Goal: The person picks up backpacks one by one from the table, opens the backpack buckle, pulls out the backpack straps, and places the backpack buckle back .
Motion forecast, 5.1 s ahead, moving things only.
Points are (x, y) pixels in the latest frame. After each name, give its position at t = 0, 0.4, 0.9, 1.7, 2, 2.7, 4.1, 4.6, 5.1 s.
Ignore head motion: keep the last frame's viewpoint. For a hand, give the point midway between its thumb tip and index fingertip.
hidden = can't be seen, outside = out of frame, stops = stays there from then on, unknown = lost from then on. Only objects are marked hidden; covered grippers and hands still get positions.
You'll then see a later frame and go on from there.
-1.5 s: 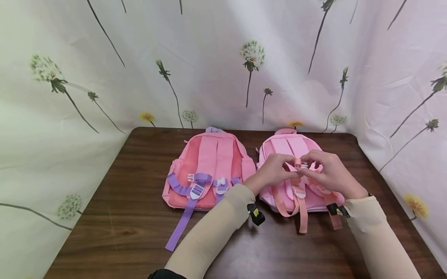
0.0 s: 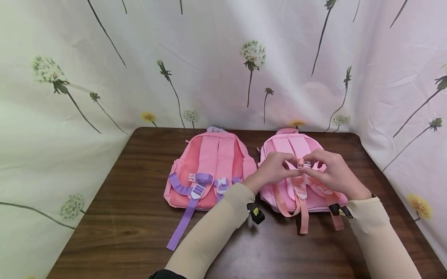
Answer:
pink backpack strap buckle: (303, 164) (302, 164) (301, 166) (301, 164) (302, 165) (302, 164) (301, 166) (304, 166) (315, 170)
left hand: (292, 170) (291, 172) (290, 174) (290, 170) (290, 172) (292, 169) (289, 171) (287, 169) (276, 168)
right hand: (293, 168) (292, 169) (291, 170) (291, 169) (291, 169) (291, 168) (291, 168) (295, 169) (301, 172)

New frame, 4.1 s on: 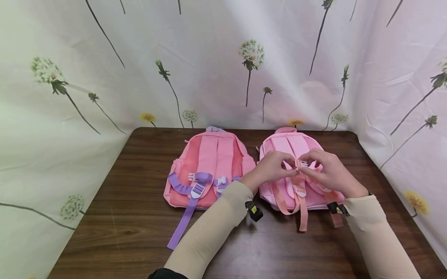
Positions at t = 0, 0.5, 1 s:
pink backpack strap buckle: (300, 164) (303, 165) (314, 168)
left hand: (288, 170) (287, 167) (276, 167)
right hand: (290, 167) (294, 167) (300, 171)

